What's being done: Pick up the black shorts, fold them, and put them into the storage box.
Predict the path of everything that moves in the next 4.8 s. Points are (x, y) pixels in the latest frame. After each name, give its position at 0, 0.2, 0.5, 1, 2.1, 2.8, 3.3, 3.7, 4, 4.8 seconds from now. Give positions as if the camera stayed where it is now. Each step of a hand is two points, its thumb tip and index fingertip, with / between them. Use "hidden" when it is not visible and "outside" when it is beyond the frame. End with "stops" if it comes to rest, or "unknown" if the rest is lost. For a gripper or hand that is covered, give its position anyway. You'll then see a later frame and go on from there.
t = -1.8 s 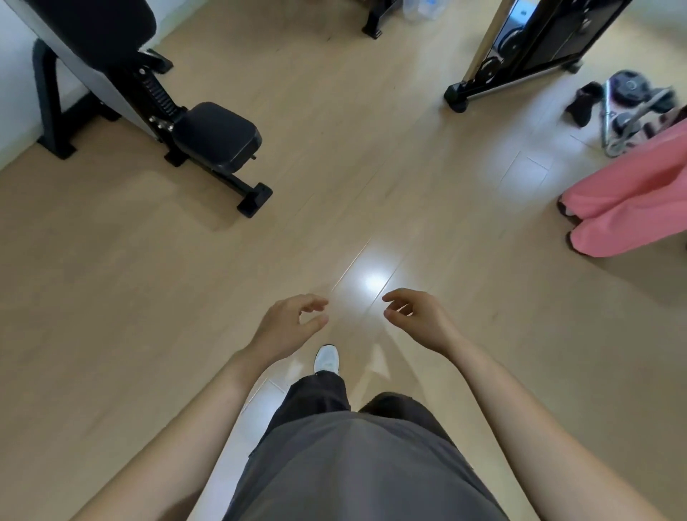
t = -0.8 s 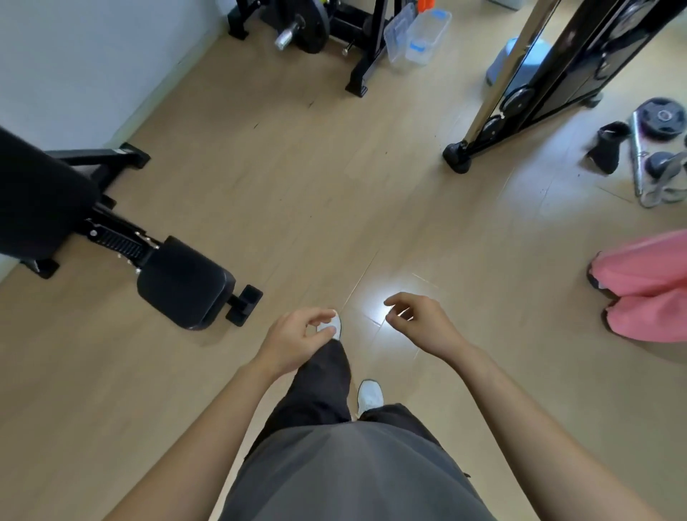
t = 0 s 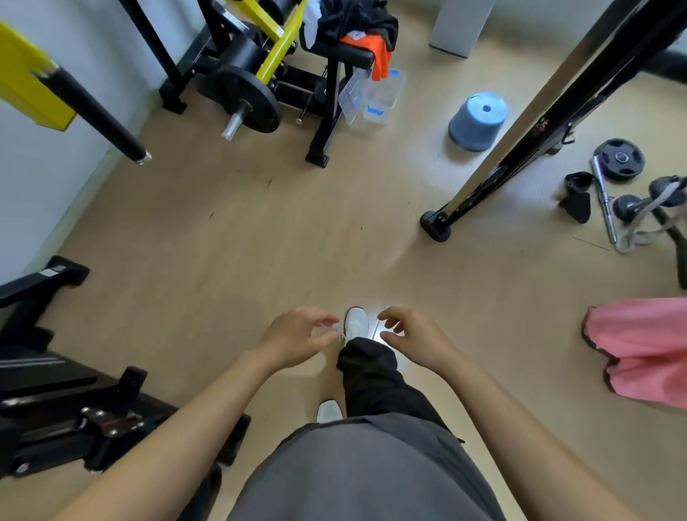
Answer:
black mesh sports garment: (356, 17) (356, 17) (356, 17) (356, 17) (356, 17) (356, 17) (356, 17) (354, 3) outside (364, 31)
left hand: (335, 332)/(338, 321) (340, 257)/(342, 250) (341, 168)/(343, 167) (352, 45)/(354, 48) outside outside (376, 6)/(359, 9) outside outside outside/(340, 0)
right hand: (384, 333)/(379, 319) (385, 258)/(381, 250) (386, 174)/(384, 169) (400, 66)/(399, 66) outside outside outside outside outside (353, 0)/outside

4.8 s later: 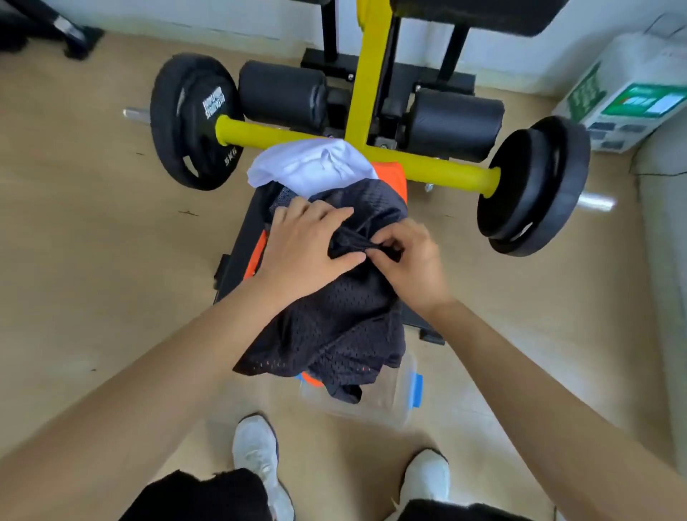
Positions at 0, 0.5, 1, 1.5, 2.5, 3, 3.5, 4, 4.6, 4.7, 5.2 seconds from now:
black mesh sports garment: (327, 301) (330, 288) (368, 336) (373, 417) (338, 334) (335, 330) (386, 393) (463, 420) (430, 411) stops
left hand: (362, 253)/(348, 214) (378, 218)/(366, 224) (349, 365)/(335, 339) (370, 513)/(377, 453) (313, 340)/(323, 313) (284, 342)/(289, 319) (380, 439)/(393, 427) (456, 403)/(464, 383) (397, 359)/(393, 345) (394, 358)/(389, 351) (400, 364)/(398, 373)
right hand: (372, 250)/(376, 244) (421, 274)/(427, 272) (515, 378)/(507, 377) (458, 493)/(449, 484) (381, 415)/(397, 402) (468, 392)/(461, 392) (523, 464)/(533, 466) outside (597, 458)/(612, 496) (609, 448)/(622, 490) (612, 441)/(608, 464)

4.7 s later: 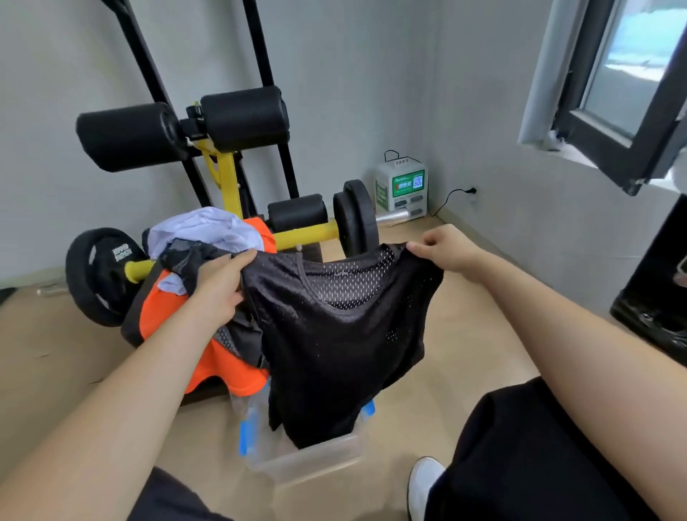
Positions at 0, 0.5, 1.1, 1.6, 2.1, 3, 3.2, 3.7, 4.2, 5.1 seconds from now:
black mesh sports garment: (335, 333) (329, 327) (269, 335) (261, 350) (268, 357) (285, 333) (283, 330) (274, 334) (257, 338) (175, 277)
left hand: (258, 251)/(254, 250) (255, 239)/(257, 247) (141, 221)/(147, 224) (234, 262)/(235, 265) (225, 263)/(259, 263) (216, 269)/(229, 262) (218, 275)/(235, 265) (243, 269)/(239, 277) (252, 293)/(251, 273) (127, 204)/(138, 210)
right hand: (408, 245)/(430, 260) (387, 224)/(399, 239) (320, 222)/(316, 229) (251, 250)/(246, 258) (264, 285)/(253, 265) (312, 258)/(295, 276) (298, 251)/(272, 254) (299, 252)/(264, 257) (289, 238)/(245, 221) (245, 148)/(214, 127)

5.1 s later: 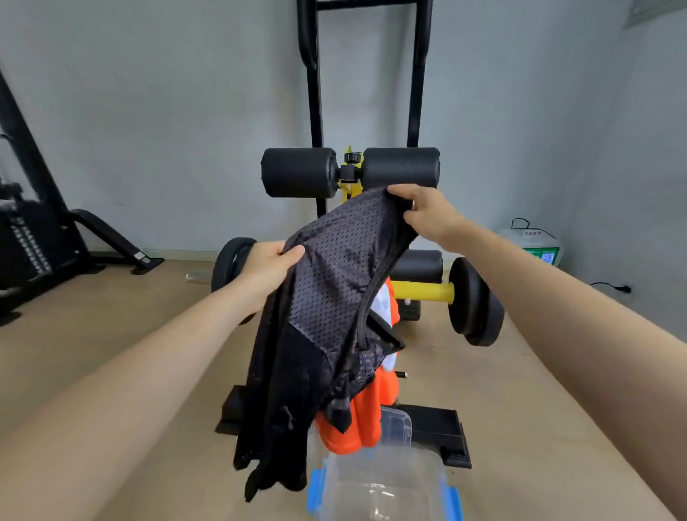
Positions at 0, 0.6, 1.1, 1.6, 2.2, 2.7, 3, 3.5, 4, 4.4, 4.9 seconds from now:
black mesh sports garment: (320, 322) (313, 331) (318, 322) (313, 338) (304, 342) (305, 343) (295, 348) (295, 342) (309, 336) (316, 336) (312, 332)
left hand: (303, 246)/(309, 253) (331, 277)/(326, 258) (344, 348)/(328, 330) (304, 346)/(304, 340) (242, 337)/(241, 341) (250, 371)/(253, 375) (237, 409)/(241, 400) (258, 372)/(259, 367) (269, 356)/(261, 329) (299, 372)/(299, 364) (257, 319)/(261, 317)
right hand: (418, 217)/(392, 191) (402, 255)/(389, 240) (369, 313)/(365, 298) (347, 356)/(337, 339) (334, 368)/(328, 359) (337, 370)/(331, 356) (331, 378)/(331, 358) (255, 414)/(268, 384) (288, 380)/(284, 376) (300, 375)/(306, 362) (318, 374)/(317, 348)

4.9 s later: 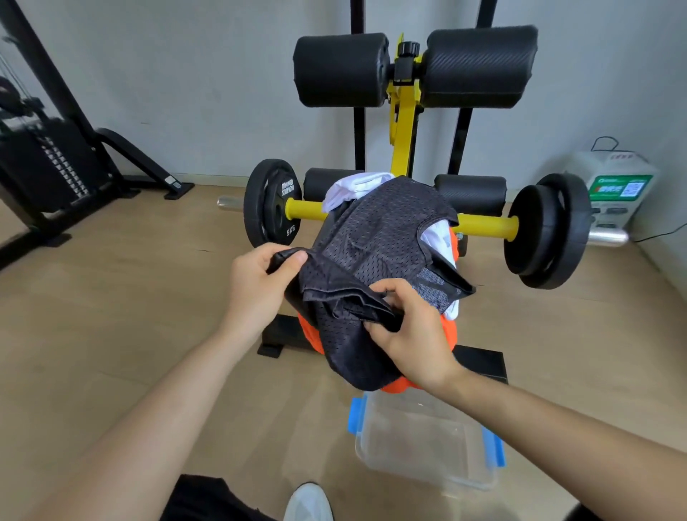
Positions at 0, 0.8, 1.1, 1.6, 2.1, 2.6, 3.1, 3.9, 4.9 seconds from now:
black mesh sports garment: (365, 274) (374, 268) (367, 260) (383, 254) (370, 251) (375, 241) (367, 265) (348, 257) (357, 258)
left hand: (299, 257)/(304, 254) (343, 255)/(334, 225) (330, 235)/(339, 225) (398, 236)/(392, 220) (423, 256)/(401, 226) (419, 256)/(401, 225) (354, 216)/(352, 213) (313, 218)/(311, 199) (368, 288)/(368, 250)
right hand: (372, 322)/(372, 294) (405, 260)/(404, 234) (411, 249)/(405, 237) (457, 220)/(457, 221) (440, 209)/(447, 220) (451, 175)/(457, 176) (404, 240)/(408, 234) (380, 240)/(374, 231) (382, 228)/(388, 228)

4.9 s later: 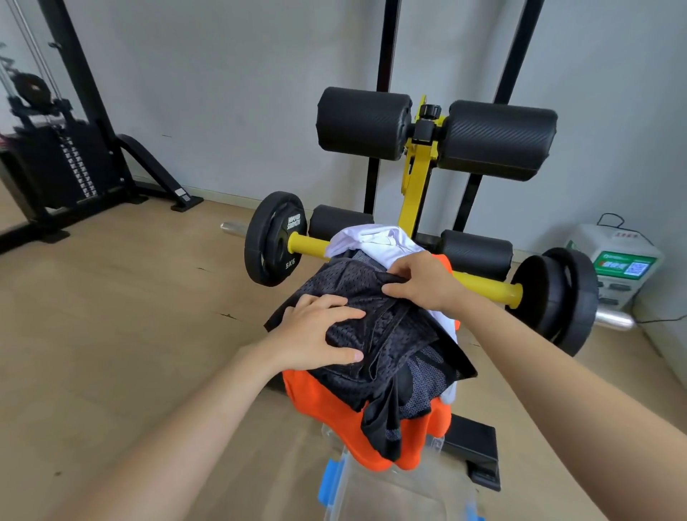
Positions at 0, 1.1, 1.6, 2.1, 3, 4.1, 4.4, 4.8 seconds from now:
black mesh sports garment: (354, 317) (376, 321) (374, 324) (378, 329) (387, 360) outside (409, 520) outside
left hand: (362, 354)/(366, 311) (349, 294)/(342, 291) (330, 281)/(329, 283) (361, 341)/(373, 312) (355, 358)/(348, 343) outside/(368, 501) (382, 499)/(373, 476) (368, 507)/(378, 483)
right hand: (385, 288)/(391, 289) (386, 362)/(374, 334) (393, 374)/(391, 366) (382, 347)/(411, 330) (436, 356)/(439, 342) outside (446, 520)/(449, 507) outside/(445, 511)

